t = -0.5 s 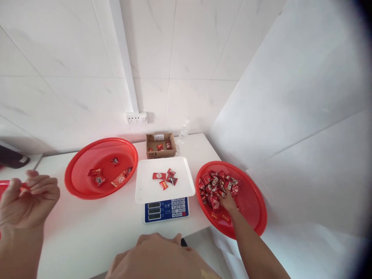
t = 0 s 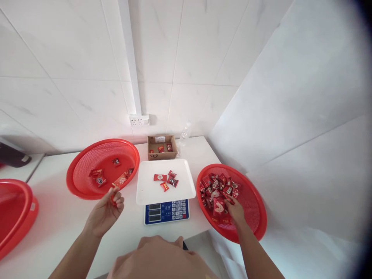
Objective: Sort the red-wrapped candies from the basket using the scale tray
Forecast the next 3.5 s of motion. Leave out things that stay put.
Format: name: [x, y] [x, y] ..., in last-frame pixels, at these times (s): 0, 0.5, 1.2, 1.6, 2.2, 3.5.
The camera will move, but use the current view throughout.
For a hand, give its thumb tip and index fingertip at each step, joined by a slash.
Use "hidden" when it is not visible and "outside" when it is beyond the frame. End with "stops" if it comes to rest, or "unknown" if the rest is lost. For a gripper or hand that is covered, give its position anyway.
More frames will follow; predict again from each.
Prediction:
flat red candy packets: [114, 198] [144, 210] [156, 215] [139, 218] [139, 223] [135, 220]
left hand: [115, 191]/[115, 189] [145, 203]/[147, 199] [159, 209]/[160, 206] [142, 212]/[142, 208] [143, 219]/[143, 212] [139, 213]/[139, 213]
right hand: [225, 198]/[225, 194] [223, 191]/[224, 183] [172, 202]/[170, 194] [178, 195]/[176, 191] [163, 199]/[166, 206] [176, 212]/[174, 209]

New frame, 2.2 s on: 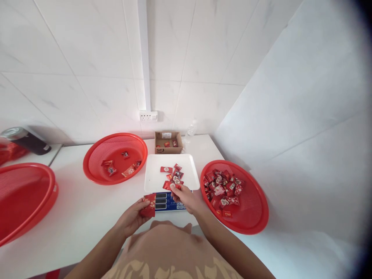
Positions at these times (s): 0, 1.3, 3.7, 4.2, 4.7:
right hand: [170, 185]/[172, 193] [181, 200]/[179, 198] [220, 190]/[222, 190] [217, 199]/[220, 194] [225, 198]/[224, 194]

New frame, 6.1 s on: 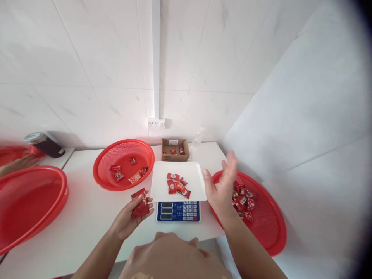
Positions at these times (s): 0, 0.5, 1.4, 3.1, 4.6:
red plastic mesh basket: [124, 164] [124, 164] [124, 164] hidden [42, 189]
red plastic mesh basket: [26, 208] [26, 208] [26, 208] [26, 208] [123, 164]
flat red candy packets: [139, 203] [153, 209] [171, 221] [233, 211] hidden
left hand: [145, 196]/[147, 191] [156, 208]/[157, 200] [178, 224]/[176, 212] unknown
right hand: [207, 173]/[233, 157] [184, 198]/[179, 190] [174, 213]/[168, 205] [233, 200]/[231, 196] [229, 204]/[230, 200]

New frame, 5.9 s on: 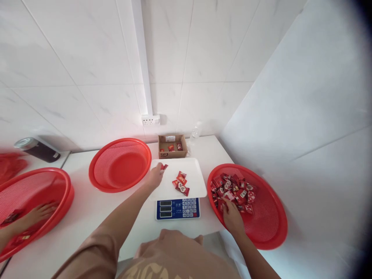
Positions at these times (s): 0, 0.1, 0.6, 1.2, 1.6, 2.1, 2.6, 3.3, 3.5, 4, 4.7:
handful of red-wrapped candies: [181, 184] [181, 184] [181, 184] [182, 183] [158, 167] [122, 173] [123, 179] stops
red candies with round white logos: [163, 167] [151, 161] [131, 167] stops
left hand: [162, 171]/[163, 169] [151, 166]/[152, 161] [175, 186]/[174, 170] [187, 187]/[186, 181] [163, 167]/[161, 165] [130, 172]/[124, 168] [135, 189]/[133, 183] [150, 196]/[149, 189] [156, 196]/[154, 189] [159, 197]/[158, 191] [181, 201]/[178, 195]
right hand: [223, 204]/[220, 197] [224, 204]/[220, 197] [223, 204]/[220, 198] [223, 203]/[219, 197] [224, 203]/[220, 198] [221, 185]/[222, 183] [182, 177]/[183, 173] unknown

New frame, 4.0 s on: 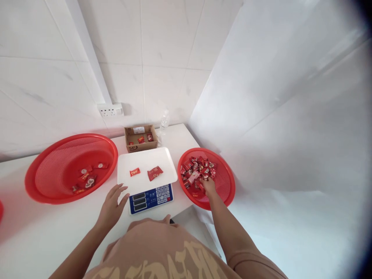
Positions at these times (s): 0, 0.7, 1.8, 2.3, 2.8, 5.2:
flat red packet with gold print: hidden [150, 193] [133, 194] [145, 198] [158, 196] hidden
left hand: [128, 194]/[127, 188] [151, 192]/[148, 187] [129, 194]/[127, 190] [136, 195]/[135, 194] [136, 187]/[134, 187] unknown

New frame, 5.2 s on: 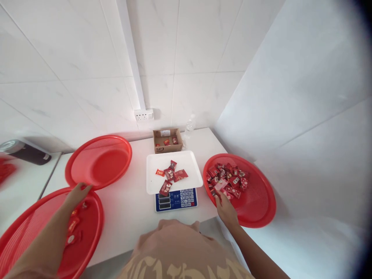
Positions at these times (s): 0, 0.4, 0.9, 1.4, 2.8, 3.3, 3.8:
small bunch of red and white candies: [166, 188] [166, 188] [166, 188] [166, 188] [155, 188] [154, 184] [116, 159]
right hand: [217, 196]/[216, 191] [217, 196]/[216, 191] [217, 196]/[215, 191] [217, 195]/[216, 190] [168, 176]/[166, 169] [175, 176]/[170, 174] [173, 171]/[172, 169]

